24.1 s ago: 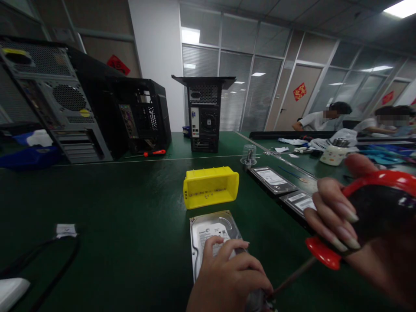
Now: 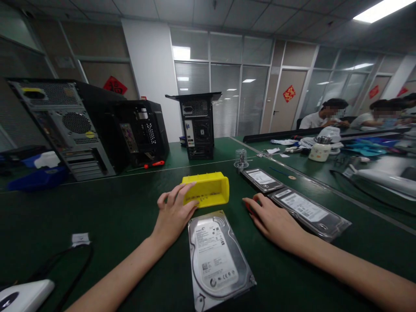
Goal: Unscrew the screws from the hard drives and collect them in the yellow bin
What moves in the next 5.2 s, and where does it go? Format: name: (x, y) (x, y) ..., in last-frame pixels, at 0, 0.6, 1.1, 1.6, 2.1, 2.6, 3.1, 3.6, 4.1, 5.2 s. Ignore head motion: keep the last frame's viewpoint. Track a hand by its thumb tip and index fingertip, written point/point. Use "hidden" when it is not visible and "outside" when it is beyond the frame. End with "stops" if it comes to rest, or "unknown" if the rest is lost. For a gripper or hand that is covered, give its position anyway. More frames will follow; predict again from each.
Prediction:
left hand: (195, 207)/(198, 204) (198, 201)/(204, 196) (197, 203)/(198, 192) (198, 202)/(200, 195) (201, 205)/(205, 199) (200, 203)/(204, 199) (215, 208)/(221, 203) (233, 229)/(237, 233) (233, 232)/(239, 234) (234, 230)/(240, 227)

